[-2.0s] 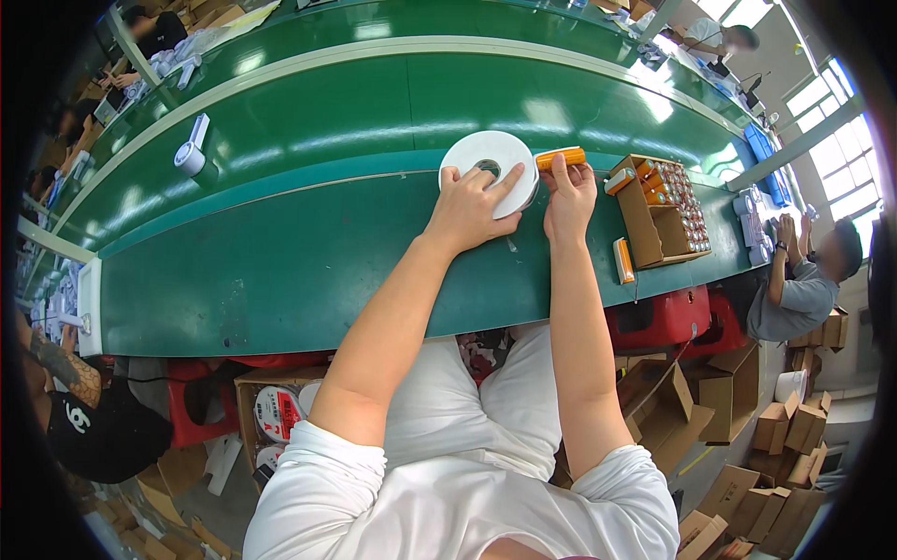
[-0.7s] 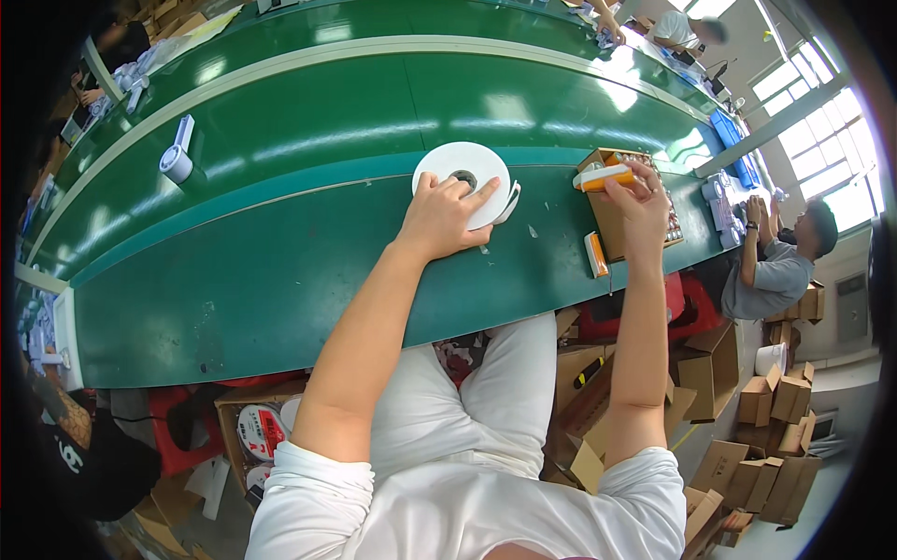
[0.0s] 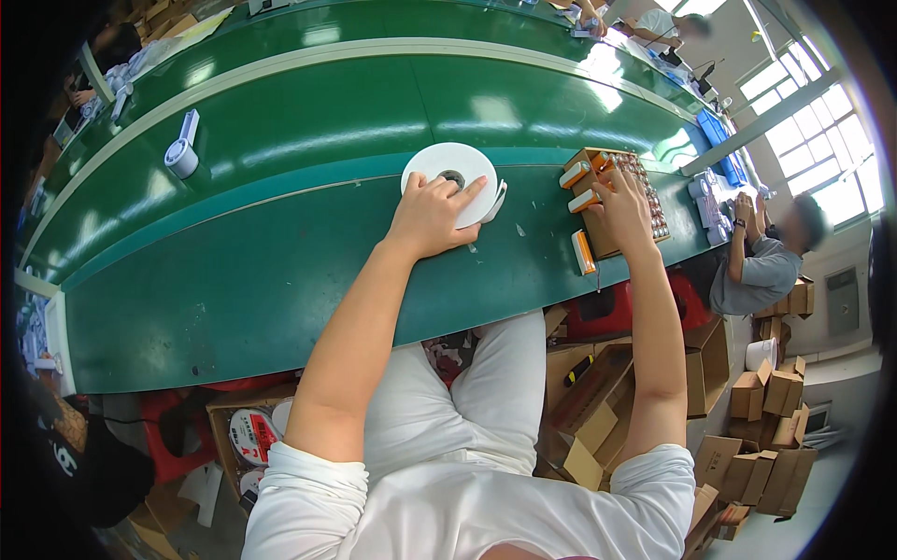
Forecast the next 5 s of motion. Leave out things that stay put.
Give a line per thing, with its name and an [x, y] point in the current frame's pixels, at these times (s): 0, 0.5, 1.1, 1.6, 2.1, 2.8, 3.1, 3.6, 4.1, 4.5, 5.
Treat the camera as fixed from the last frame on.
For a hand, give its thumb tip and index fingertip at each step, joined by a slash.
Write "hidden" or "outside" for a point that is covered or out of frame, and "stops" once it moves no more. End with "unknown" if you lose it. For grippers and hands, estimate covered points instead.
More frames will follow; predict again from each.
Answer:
white foam tape roll: [450, 183] [449, 182] [447, 179] [402, 150] [384, 149] [397, 156] [421, 161] [393, 152] [412, 159] [385, 154] [399, 159]
orange battery: hidden hidden [626, 141] [487, 150] [468, 178] [502, 192] [496, 179] [485, 186] [483, 185] [471, 189] [467, 173]
left hand: [471, 226]/[485, 183] [469, 227]/[484, 182] [472, 224]/[483, 178] [436, 171]/[389, 133] [425, 179]/[379, 127] [443, 192]/[407, 130] [453, 209]/[440, 142] [458, 187]/[394, 126] [469, 199]/[424, 134] [435, 170]/[387, 123] [440, 193]/[415, 132]
right hand: [595, 209]/[595, 186] [624, 152]/[626, 151] [629, 140]/[640, 132] [509, 141]/[496, 136] [461, 167]/[460, 164] [528, 152]/[494, 180] [478, 157]/[467, 174] [455, 177]/[457, 197] [453, 175]/[463, 199] [446, 185]/[453, 196] [471, 162]/[465, 156]

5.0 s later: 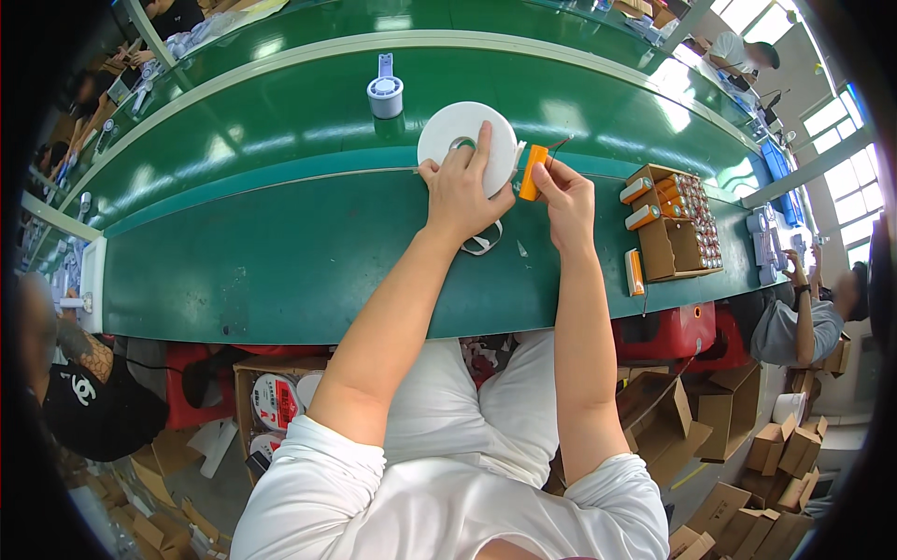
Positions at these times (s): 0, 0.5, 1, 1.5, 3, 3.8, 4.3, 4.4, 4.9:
white foam tape roll: [467, 148] [479, 154] [509, 185] [507, 187] [289, 206] stops
orange battery: [533, 172] [575, 166] [581, 164] [642, 172] [591, 280] [586, 291] [585, 270] [569, 259] [639, 204]
lavender handheld fan housing: [385, 91] [385, 91] [385, 91] [385, 91] [584, 162] [578, 263] [535, 240] [526, 234] [506, 229]
left hand: [504, 188]/[485, 125] [509, 193]/[501, 133] [525, 241]/[554, 189] [524, 240]/[550, 193] [481, 170]/[505, 139] [515, 235]/[507, 218] [512, 206]/[519, 203] [515, 212]/[522, 207] [518, 216]/[526, 212]
right hand: [538, 161]/[533, 155] [584, 156]/[578, 157] [591, 157]/[586, 162] [663, 179]/[656, 180] [545, 261]/[540, 244] [554, 267]/[544, 249] [581, 269]/[584, 248] [567, 263]/[570, 245] [535, 291]/[528, 260]

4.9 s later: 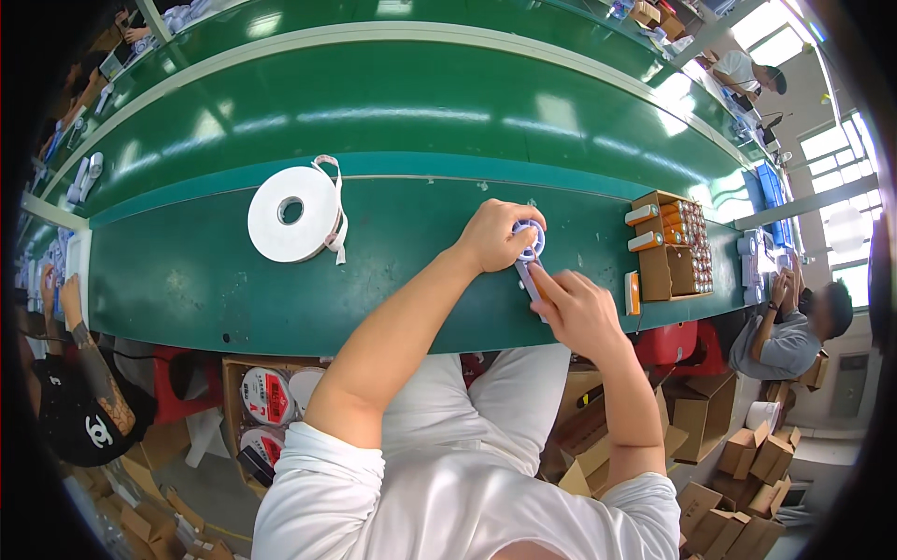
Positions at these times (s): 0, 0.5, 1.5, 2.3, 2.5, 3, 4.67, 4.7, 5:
white foam tape roll: [294, 213] [294, 213] [293, 208] [387, 208] [391, 206] stops
orange battery: [657, 249] [718, 206] stops
lavender handheld fan housing: [530, 258] [710, 199] stops
left hand: [532, 234]/[538, 229] [520, 193]/[511, 155] [327, 231]/[295, 210] [433, 188]/[401, 150] [445, 197]/[407, 150] [452, 202]/[407, 153] [591, 486]/[594, 470] stops
right hand: [541, 306]/[537, 277] [577, 189]/[591, 165] [556, 196]/[554, 195] [514, 206]/[517, 198] [458, 200]/[462, 191] [461, 195]/[465, 194] [465, 186]/[475, 186] stops

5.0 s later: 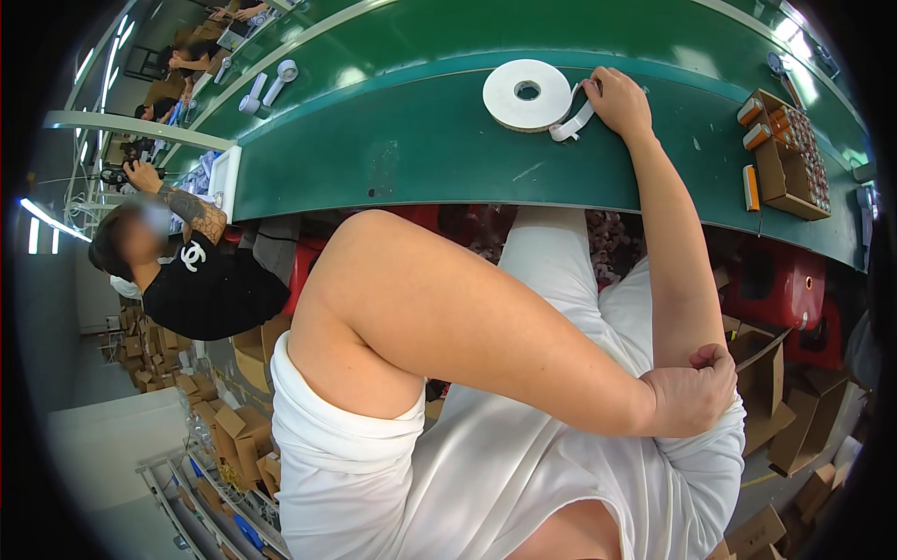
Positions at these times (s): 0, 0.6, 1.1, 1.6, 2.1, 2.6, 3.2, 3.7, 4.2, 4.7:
left hand: [700, 389]/[707, 368] [699, 401]/[698, 374] [655, 417]/[655, 406] [637, 423]/[638, 415] [562, 113]/[523, 86] [579, 100]/[557, 76] [576, 97]/[558, 73] [577, 102]/[558, 79] [562, 96]/[547, 76] [554, 88]/[541, 74]
right hand: [586, 80]/[597, 83] [588, 82]/[596, 82] [587, 83]/[597, 84] [584, 80]/[593, 83] [580, 90]/[580, 90] [588, 91]/[592, 94] [590, 98]/[594, 96] [590, 100]/[591, 100] [573, 103]/[575, 103] [571, 112]/[576, 109]

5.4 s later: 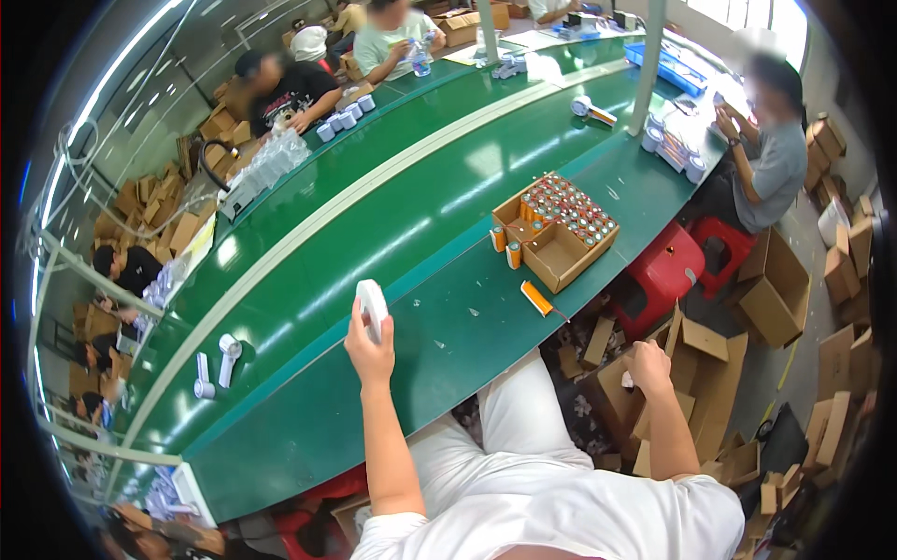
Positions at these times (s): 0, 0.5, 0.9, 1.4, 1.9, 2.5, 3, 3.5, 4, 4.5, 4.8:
white foam tape roll: [371, 309] [376, 305] [377, 305] [364, 316] [360, 375] [360, 323] [368, 322] [383, 325] [378, 321] [384, 316] [374, 325]
orange battery: hidden hidden hidden [466, 300] [433, 322] [424, 306] [428, 302] [430, 300] [435, 294] [440, 288] [429, 308]
left hand: [388, 318]/[359, 298] [407, 311]/[377, 295] [408, 313]/[378, 297] [392, 315]/[356, 304] [399, 381]/[350, 370] [399, 322]/[353, 306] [411, 331]/[371, 304] [423, 344]/[396, 310] [417, 329]/[385, 305] [423, 326]/[394, 300] [412, 332]/[381, 309]
right hand: [629, 356]/[635, 352] [563, 217]/[569, 214] [545, 180]/[550, 181] [479, 268]/[479, 266] [425, 319]/[444, 297] [412, 304]/[410, 286] [413, 301]/[412, 288] [413, 304]/[417, 299] [418, 299]/[419, 293] [423, 293]/[426, 290] [412, 315]/[414, 310]

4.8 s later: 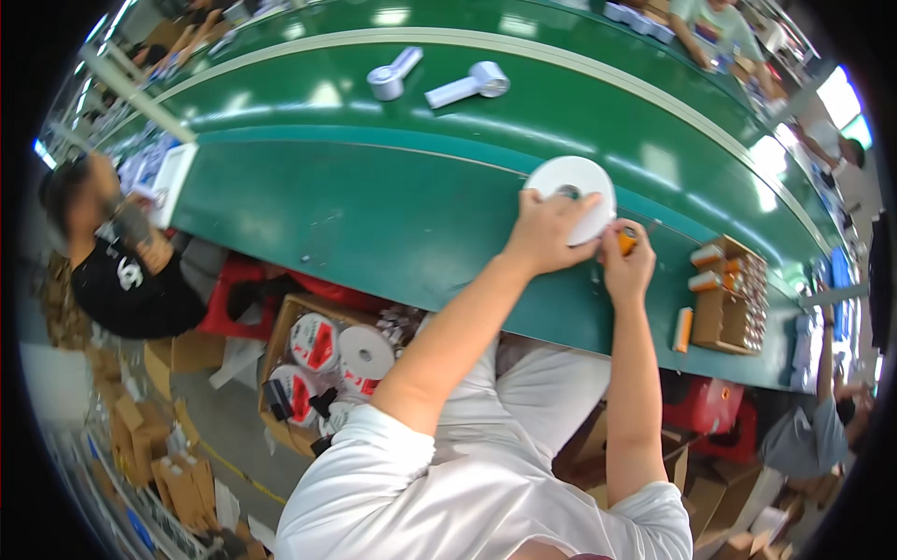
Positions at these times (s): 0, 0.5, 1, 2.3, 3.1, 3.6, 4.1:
white foam tape roll: [569, 199] [559, 183] [568, 191] [552, 180] [552, 180] [559, 188] [568, 192]
orange battery: [625, 242] [593, 254] [623, 238] [592, 222] [605, 219] [608, 228] [608, 229]
left hand: [594, 243]/[597, 196] [601, 231]/[575, 170] [605, 235]/[593, 185] [579, 211]/[570, 165] [572, 217]/[573, 168] [573, 231]/[586, 182] [574, 242]/[600, 195]
right hand: [606, 229]/[609, 227] [573, 251]/[577, 244] [607, 222]/[604, 228] [594, 232]/[594, 208] [598, 218]/[613, 206] [611, 220]/[608, 211] [600, 225]/[618, 217]

